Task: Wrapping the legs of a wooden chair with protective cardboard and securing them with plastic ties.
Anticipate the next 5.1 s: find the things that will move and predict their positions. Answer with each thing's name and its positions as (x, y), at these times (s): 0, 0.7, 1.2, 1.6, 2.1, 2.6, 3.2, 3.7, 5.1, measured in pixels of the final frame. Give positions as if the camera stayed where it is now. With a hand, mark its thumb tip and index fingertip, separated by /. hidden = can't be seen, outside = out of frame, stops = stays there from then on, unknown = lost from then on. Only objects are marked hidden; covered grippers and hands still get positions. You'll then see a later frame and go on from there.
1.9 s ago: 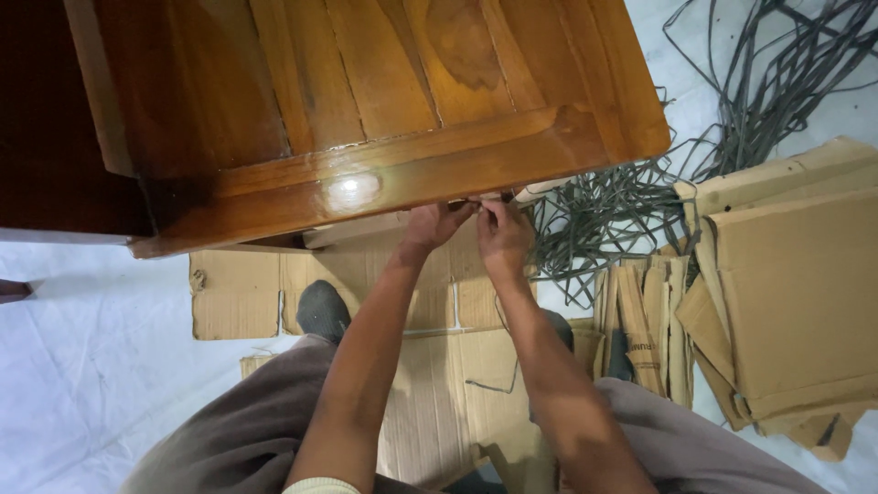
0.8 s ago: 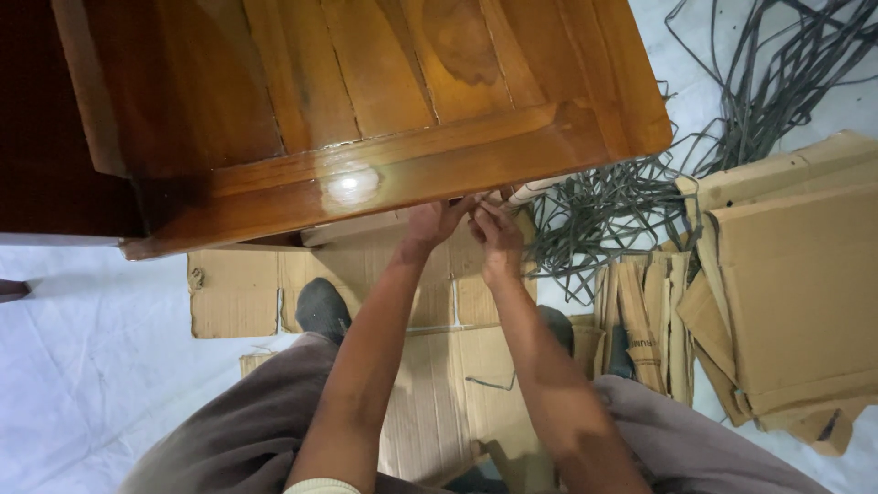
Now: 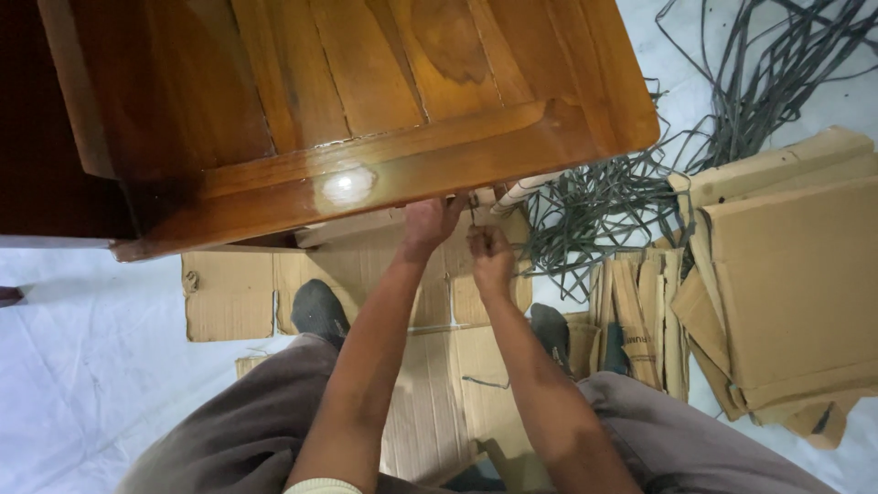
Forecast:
thin dark plastic tie: hidden (500, 272) (517, 271) (487, 281) (451, 290) (436, 271) (446, 264) (480, 287) (479, 289)
left hand: (468, 193)/(458, 180) (475, 211)/(461, 184) (489, 275)/(483, 255) (483, 268)/(481, 255) (436, 255)/(438, 258) (425, 252)/(424, 251) (438, 251)/(435, 259) (460, 285)/(457, 275) (468, 357)/(475, 337)
right hand: (476, 234)/(473, 232) (518, 260)/(522, 257) (563, 257)/(561, 249) (499, 293)/(491, 271) (456, 312)/(462, 307) (459, 291)/(459, 279) (455, 268)/(451, 271) (509, 258)/(515, 240) (546, 259)/(547, 249)

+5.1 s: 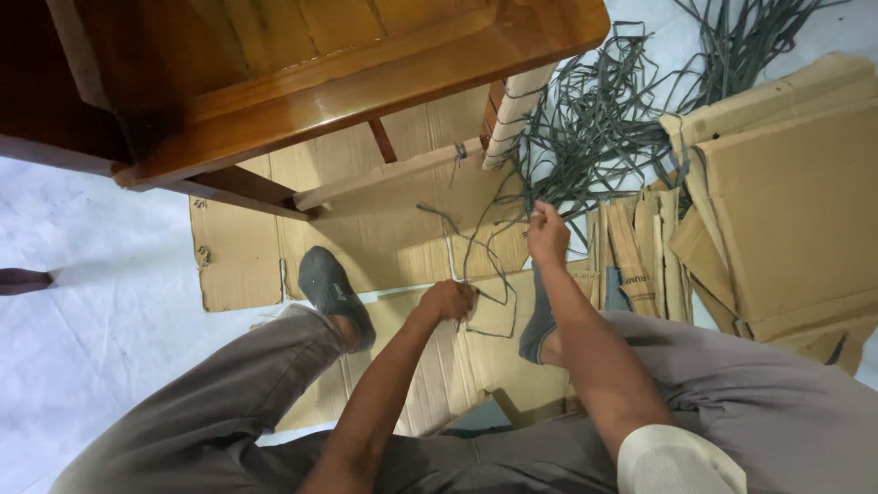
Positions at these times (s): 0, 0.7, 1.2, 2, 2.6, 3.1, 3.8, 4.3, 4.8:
knotted dark plastic tie: (530, 203) (510, 217) (446, 250) (435, 216) (421, 214) (448, 224) (426, 198) (421, 176) (417, 176)
left hand: (468, 313)/(474, 295) (453, 251)/(442, 263) (433, 228)/(444, 235) (433, 224)/(447, 214) (422, 215)/(444, 218) (391, 166)/(393, 158) (409, 164)/(404, 146) (416, 157)/(410, 150) (406, 158)/(403, 152)
right hand: (537, 210)/(539, 201) (518, 224)/(519, 216) (444, 273)/(450, 267) (443, 249)/(437, 244) (437, 242)/(433, 239) (459, 240)/(461, 248) (432, 178)/(428, 176) (423, 184)/(420, 172) (421, 188)/(420, 190)

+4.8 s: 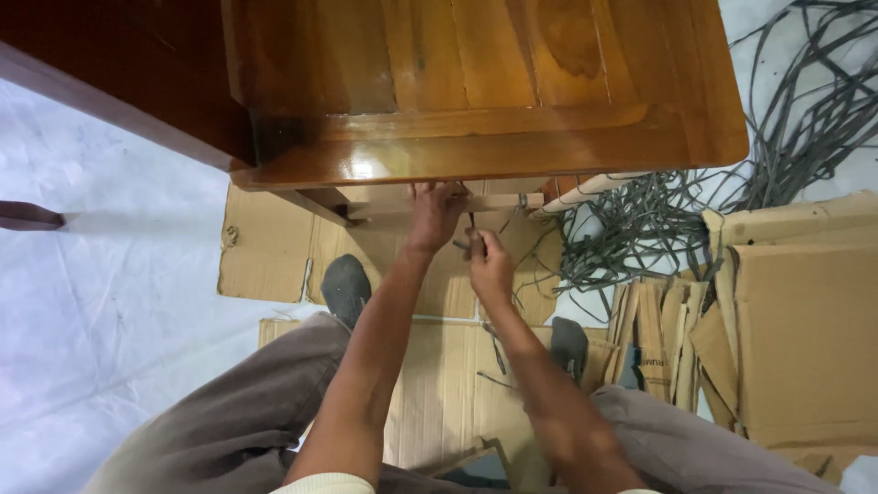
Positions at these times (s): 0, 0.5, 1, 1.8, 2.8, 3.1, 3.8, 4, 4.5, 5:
knotted dark plastic tie: (472, 220) (469, 196) (474, 200) (472, 204) (478, 202) (472, 209) stops
right hand: (473, 232)/(469, 232) (469, 173)/(480, 167) (501, 187)/(489, 190) (471, 213)/(464, 214) (472, 229)/(471, 220) (477, 218)/(477, 211) (478, 214)/(478, 209) (480, 209)/(478, 207) (482, 205)/(478, 210) (481, 225)/(483, 232)

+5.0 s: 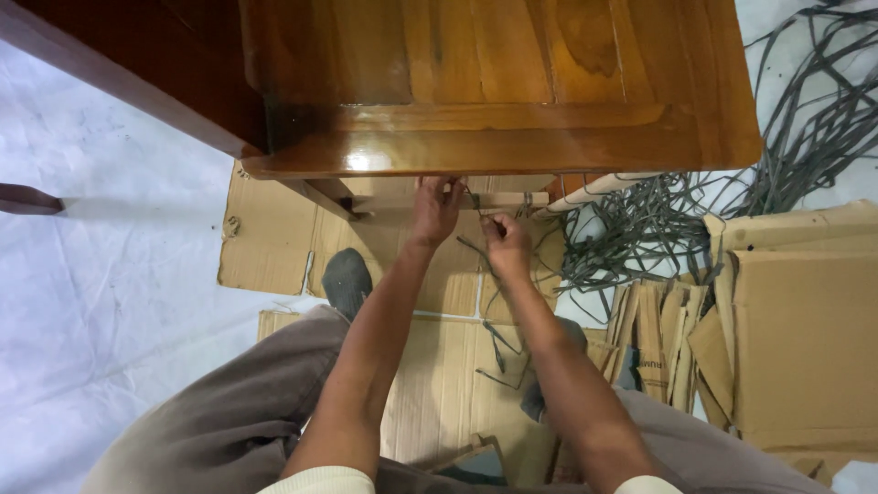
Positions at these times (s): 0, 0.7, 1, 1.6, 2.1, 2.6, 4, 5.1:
left hand: (464, 180)/(460, 181) (465, 182)/(460, 189) (468, 194)/(468, 189) (469, 198)/(468, 192) (468, 199)/(474, 194) (469, 197)/(468, 197) (470, 193)/(467, 189) (472, 196)/(465, 188)
right hand: (484, 220)/(486, 227) (478, 206)/(476, 195) (476, 204)/(473, 202) (482, 199)/(486, 199) (480, 203)/(482, 201) (480, 197)/(483, 197) (477, 205)/(472, 201) (476, 242)/(478, 240)

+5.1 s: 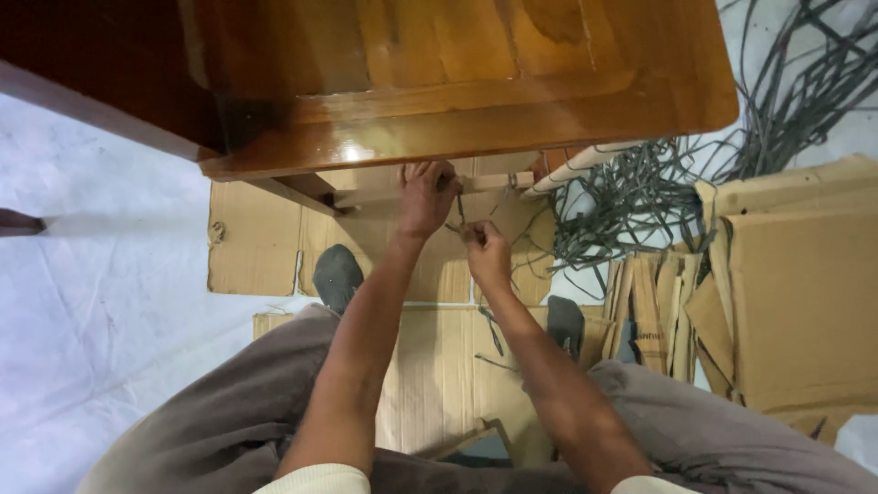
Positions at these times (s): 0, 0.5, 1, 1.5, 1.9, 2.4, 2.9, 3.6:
knotted dark plastic tie: (460, 206) (463, 196) (468, 183) stops
long dark plastic tie: hidden hidden hidden hidden (551, 255) (555, 252) (514, 246) (479, 225)
left hand: (458, 181)/(450, 174) (464, 189)/(458, 168) (479, 246)/(464, 200) (489, 268)/(493, 261) (485, 273)/(490, 268) (481, 276)/(488, 270) (497, 253)/(493, 246) (459, 200)/(460, 207)
right hand: (467, 228)/(469, 226) (540, 256)/(542, 251) (552, 254)/(561, 240) (559, 255)/(561, 252) (546, 256)/(549, 240) (560, 248)/(563, 241) (538, 242)/(534, 242) (513, 258)/(510, 258)

